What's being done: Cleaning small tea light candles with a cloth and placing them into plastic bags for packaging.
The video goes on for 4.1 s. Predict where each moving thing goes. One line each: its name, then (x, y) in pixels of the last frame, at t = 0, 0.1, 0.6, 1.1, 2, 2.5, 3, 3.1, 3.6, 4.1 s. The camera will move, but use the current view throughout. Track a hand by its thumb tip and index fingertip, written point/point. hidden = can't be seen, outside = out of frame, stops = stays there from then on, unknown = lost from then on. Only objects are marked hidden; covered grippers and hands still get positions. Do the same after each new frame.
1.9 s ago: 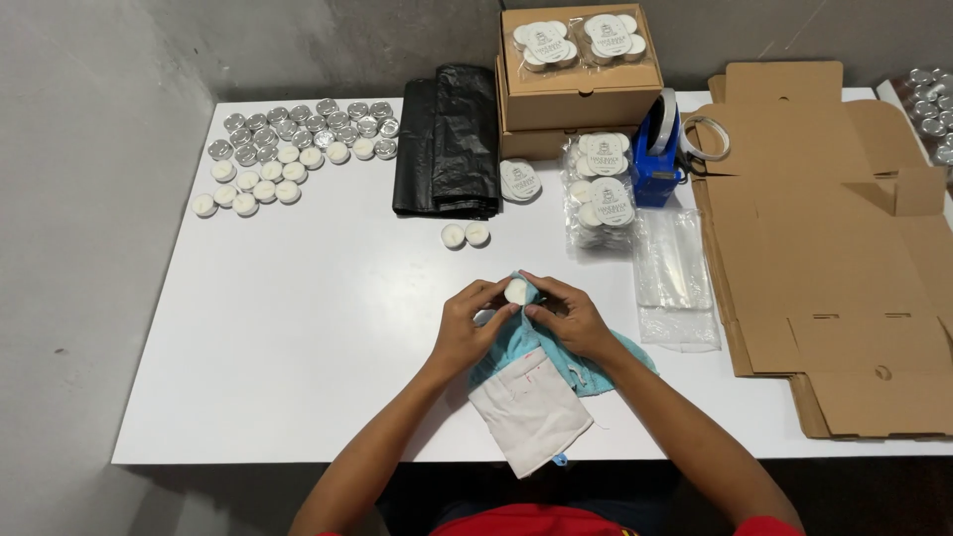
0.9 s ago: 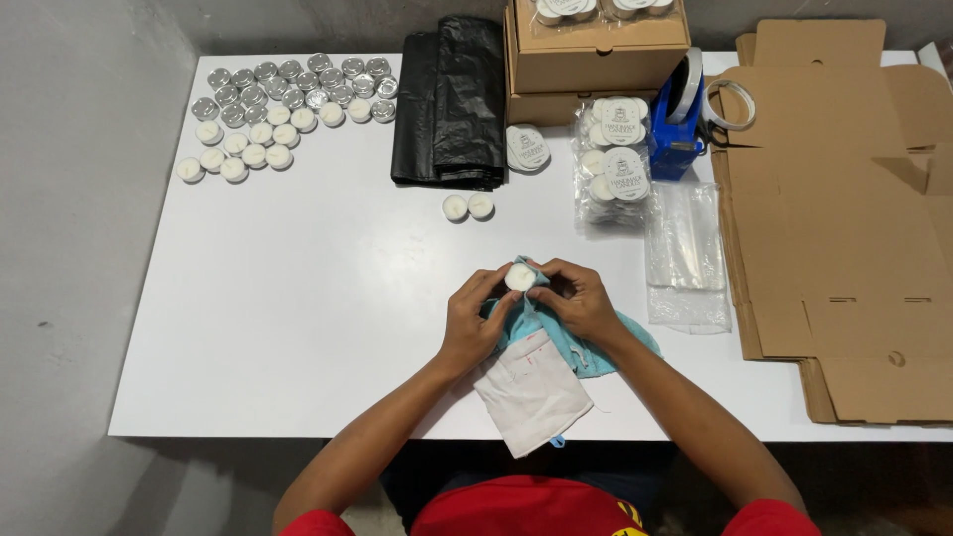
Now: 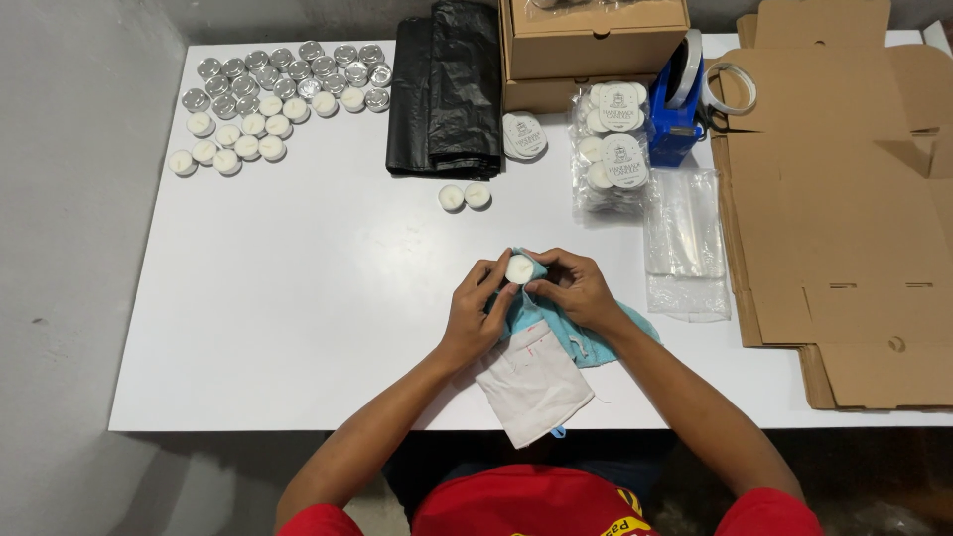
left hand: (511, 284)/(509, 247) (511, 282)/(489, 235) (514, 281)/(503, 249) (517, 284)/(506, 254) (512, 288)/(510, 248) (516, 286)/(510, 255) (512, 288)/(513, 254) (511, 287)/(514, 254) (512, 288)/(515, 253) (516, 286)/(507, 254)
right hand: (525, 284)/(522, 257) (527, 279)/(524, 248) (536, 268)/(524, 249) (530, 283)/(525, 258) (533, 283)/(524, 259) (537, 278)/(533, 259) (528, 283)/(521, 257) (533, 280)/(526, 261) (530, 285)/(521, 258) (532, 277)/(528, 253)

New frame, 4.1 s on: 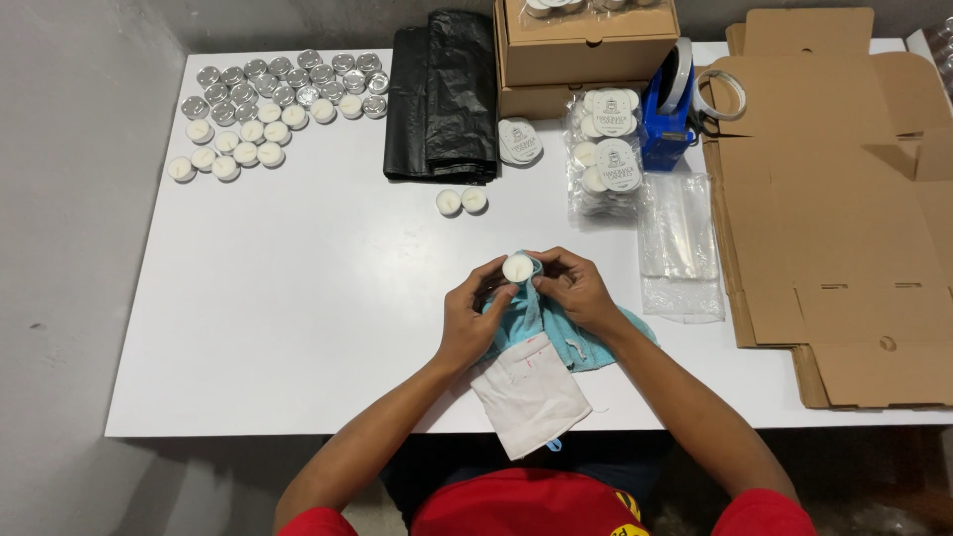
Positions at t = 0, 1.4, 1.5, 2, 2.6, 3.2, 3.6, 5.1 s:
white tea light candle: (517, 268) (516, 275) (515, 275) (518, 274) (512, 273) (513, 275) (515, 273) (423, 207)
left hand: (513, 287)/(504, 255) (511, 289)/(507, 259) (512, 290)/(507, 260) (514, 288)/(509, 259) (511, 284)/(505, 254) (513, 287)/(506, 255) (514, 287)/(507, 255) (339, 155)/(319, 147)

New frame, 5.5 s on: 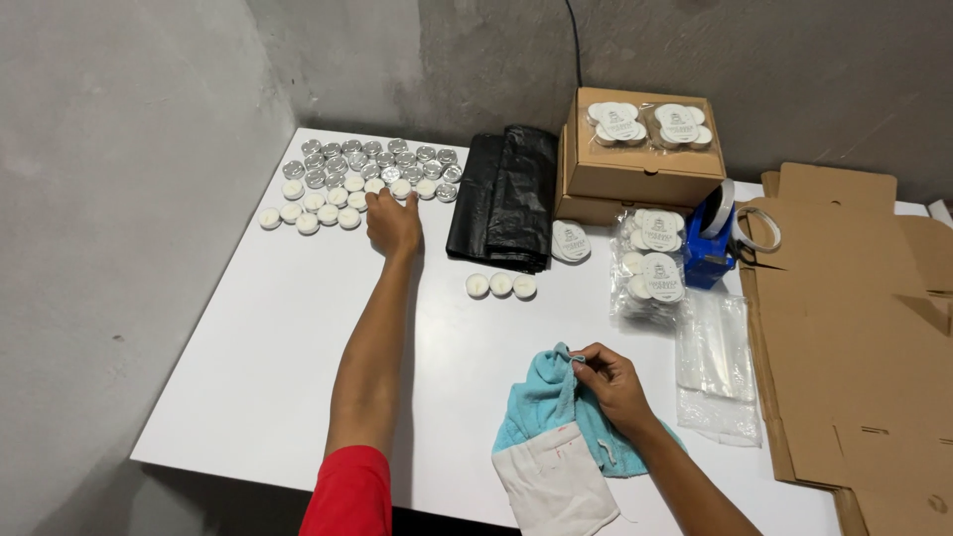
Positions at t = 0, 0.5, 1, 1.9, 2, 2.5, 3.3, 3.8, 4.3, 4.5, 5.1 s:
blue and white cloth: (560, 433) (562, 439) (570, 449) stops
white tea light candle: (401, 189) (447, 231) (563, 362) (559, 374) (558, 372) (564, 365) (563, 373) (560, 369) (560, 370) (561, 370) (562, 362)
left hand: (412, 198)/(390, 196) (449, 244)/(433, 226) (560, 377)/(554, 346) (553, 386)/(554, 354) (553, 386)/(554, 354) (553, 380)/(548, 341) (554, 387)/(557, 353) (551, 382)/(552, 351) (550, 381)/(553, 350) (550, 382)/(555, 350) (548, 377)/(547, 345)
right hand: (573, 363)/(570, 362) (574, 360)/(566, 351) (566, 374)/(562, 343) (571, 373)/(569, 368) (561, 381)/(557, 362) (565, 377)/(570, 358) (562, 387)/(559, 357) (572, 374)/(570, 365) (565, 377)/(566, 364) (564, 379)/(563, 360) (568, 376)/(564, 346)

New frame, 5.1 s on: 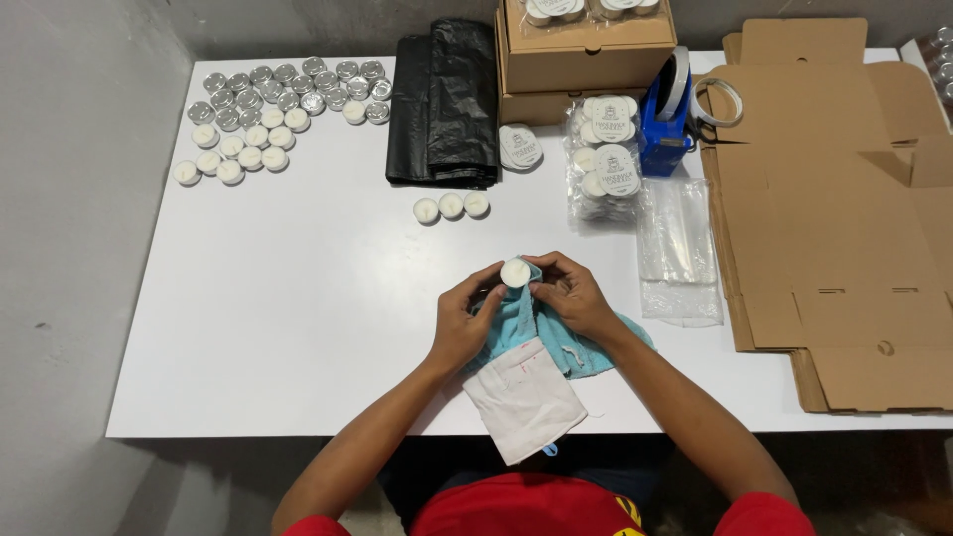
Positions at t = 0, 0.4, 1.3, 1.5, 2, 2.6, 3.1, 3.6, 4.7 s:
white tea light candle: (515, 272) (515, 282) (519, 288) (516, 285) (516, 282) (511, 279) (510, 280) (477, 250) (407, 217)
left hand: (504, 290)/(500, 258) (514, 298)/(508, 268) (511, 302)/(511, 264) (511, 298)/(510, 263) (515, 295)/(509, 262) (513, 292)/(507, 260) (514, 292)/(506, 263) (480, 265)/(467, 238) (387, 228)/(372, 213)
right hand: (527, 286)/(521, 257) (524, 296)/(518, 270) (525, 299)/(516, 269) (530, 298)/(526, 277) (519, 294)/(512, 264) (526, 282)/(519, 269) (524, 288)/(519, 271) (532, 278)/(528, 270) (510, 372)/(526, 349)

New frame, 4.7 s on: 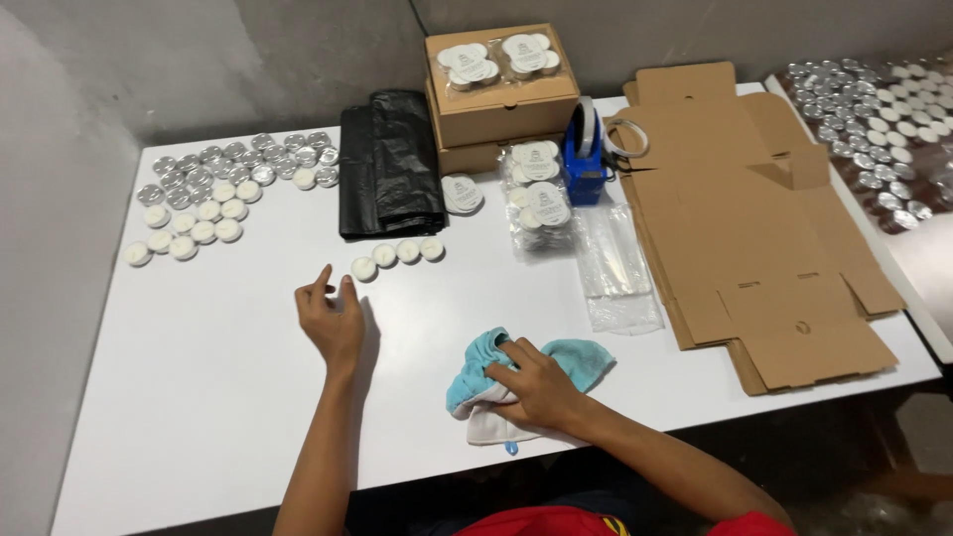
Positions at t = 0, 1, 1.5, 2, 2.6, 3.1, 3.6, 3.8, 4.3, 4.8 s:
blue and white cloth: (514, 384) (754, 266) stops
clear plastic bag: hidden hidden (617, 276) (614, 265) (633, 291) (730, 352) (522, 325) (490, 313) (437, 299) (403, 279)
left hand: (345, 280)/(329, 268) (358, 293)/(355, 275) (359, 293)/(358, 277) (362, 292)/(365, 280) (359, 296)/(365, 281) (377, 298)/(378, 285) (478, 400)/(512, 332) (461, 336)/(478, 319) (420, 311)/(427, 287) (376, 290)/(380, 289)
right hand: (478, 401)/(490, 376) (648, 339)/(660, 342) (656, 293)/(637, 289) (638, 280)/(642, 299) (666, 311)/(659, 313) (783, 362)/(783, 366) (521, 383)/(545, 391) (507, 375)/(499, 354) (468, 281)/(483, 272) (453, 256)/(456, 239)

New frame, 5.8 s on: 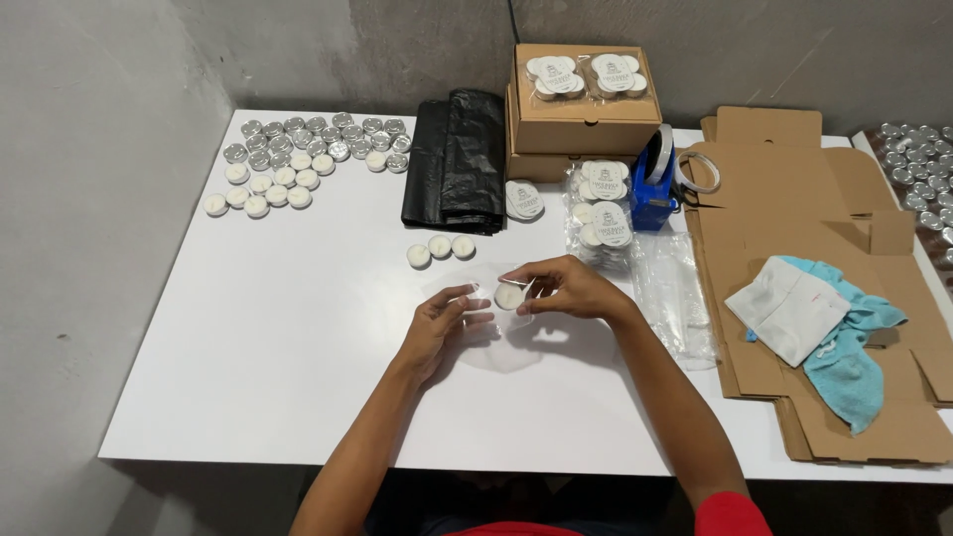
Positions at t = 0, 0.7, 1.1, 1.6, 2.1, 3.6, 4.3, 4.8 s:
white tea light candle: (509, 296) (493, 315) (473, 308) (438, 296) (444, 300) (475, 323) (471, 330) (469, 322)
white tea light candle: (463, 247) (463, 247) (463, 247) (463, 247) (527, 231) (467, 295) (467, 300) (450, 299)
clear plastic bag: (497, 301) (498, 286) (494, 280) (463, 275) (473, 284) (497, 299) (489, 305) (484, 287)
left hand: (468, 296)/(477, 287) (458, 303)/(482, 280) (449, 292)/(470, 280) (415, 275)/(431, 261) (424, 277)/(439, 264) (468, 307)/(481, 285) (446, 292)/(474, 293) (440, 294)/(457, 278)
right hand: (519, 312)/(502, 280) (529, 267)/(516, 262) (535, 262)/(526, 259) (463, 265)/(482, 244) (526, 246)/(536, 230) (515, 280)/(498, 269) (499, 281)/(489, 289) (530, 240)/(514, 242)

